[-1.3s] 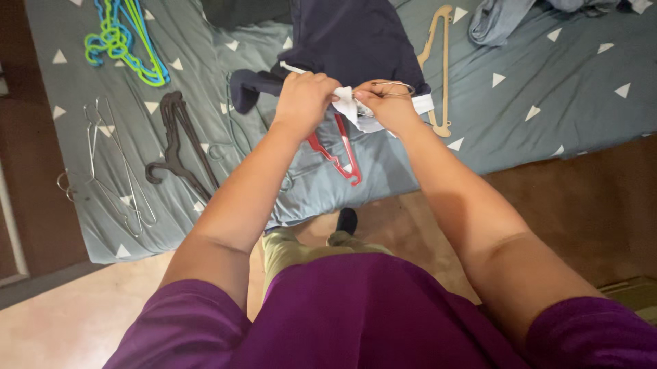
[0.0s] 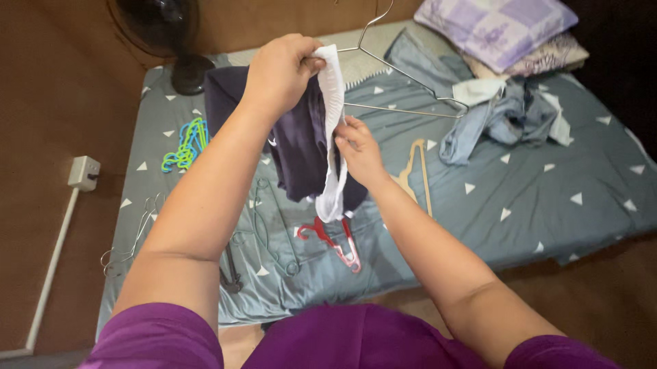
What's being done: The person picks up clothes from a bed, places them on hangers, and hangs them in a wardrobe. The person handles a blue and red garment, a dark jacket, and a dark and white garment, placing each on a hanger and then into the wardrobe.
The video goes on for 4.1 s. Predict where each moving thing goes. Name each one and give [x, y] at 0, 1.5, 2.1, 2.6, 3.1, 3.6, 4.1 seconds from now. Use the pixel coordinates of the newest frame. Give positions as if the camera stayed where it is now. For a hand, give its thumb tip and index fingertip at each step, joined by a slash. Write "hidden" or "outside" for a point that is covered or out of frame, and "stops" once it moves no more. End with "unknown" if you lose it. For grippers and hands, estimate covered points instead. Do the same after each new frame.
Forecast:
navy shorts with white waistband: [303, 144] [335, 130] [327, 119] [327, 138] [316, 133] [301, 123] [319, 125]
silver metal hanger: [375, 74] [288, 39] [267, 10] [278, 52] [286, 52] [283, 46] [303, 39]
left hand: [322, 64]/[317, 54] [239, 53]/[235, 40] [217, 50]/[211, 36] [235, 71]/[232, 59] [245, 72]/[243, 62] [242, 56]/[235, 39] [209, 19]/[218, 14]
right hand: [337, 142]/[332, 131] outside outside [446, 65]/[438, 54] [407, 43]/[372, 10] [374, 84]/[366, 65] [395, 38]/[402, 26]

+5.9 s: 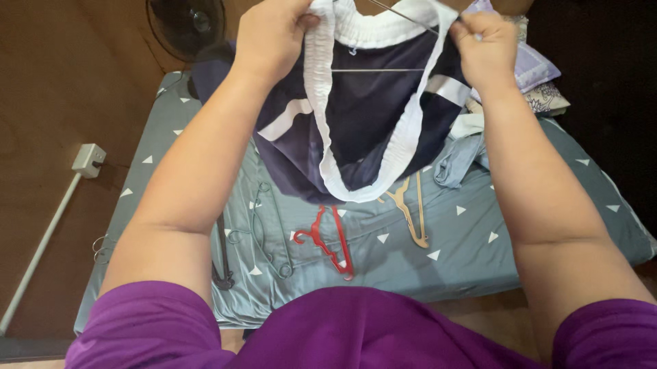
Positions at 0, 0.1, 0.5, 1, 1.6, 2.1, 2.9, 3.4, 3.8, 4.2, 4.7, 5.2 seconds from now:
navy shorts with white waistband: [354, 108] [352, 114] [364, 115] [357, 100] hidden hidden [451, 87] [474, 128] [536, 108] [631, 130] outside outside
silver metal hanger: [375, 46] [371, 54] [374, 61] [355, 32] hidden hidden [482, 14] [546, 30] [649, 7] outside outside outside
right hand: [452, 28]/[453, 20] [448, 31]/[450, 21] [396, 26]/[399, 12] outside unknown

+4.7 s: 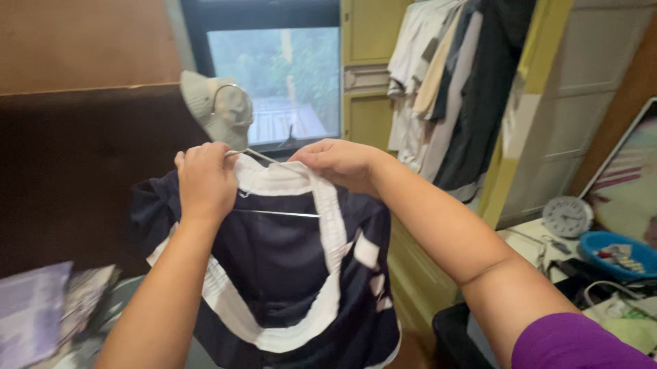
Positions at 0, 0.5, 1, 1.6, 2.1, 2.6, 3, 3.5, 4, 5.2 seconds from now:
navy shorts with white waistband: [287, 261] [339, 206] [369, 163] [431, 129] [476, 111] [514, 76] [540, 111] [558, 93] [551, 93] hidden
silver metal hanger: [255, 164] [308, 116] [394, 66] [473, 1] outside outside outside outside outside hidden
left hand: [233, 157]/[229, 154] [304, 124]/[308, 121] [358, 87]/[354, 63] [400, 72]/[399, 34] [426, 53]/[425, 16] [430, 40]/[431, 5] [431, 41]/[432, 9] [446, 36]/[446, 4] [448, 45]/[448, 14] [420, 67]/[422, 40]
right hand: [298, 161]/[286, 170] [330, 143]/[321, 139] [388, 84]/[388, 81] [461, 23]/[460, 24] outside outside outside outside outside unknown

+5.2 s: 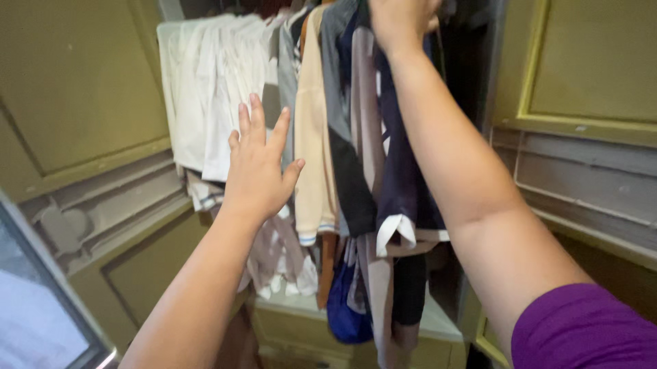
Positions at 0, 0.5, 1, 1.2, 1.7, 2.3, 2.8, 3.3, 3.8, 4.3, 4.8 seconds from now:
left hand: [301, 165]/[284, 109] [256, 291]/[233, 242] outside outside outside unknown

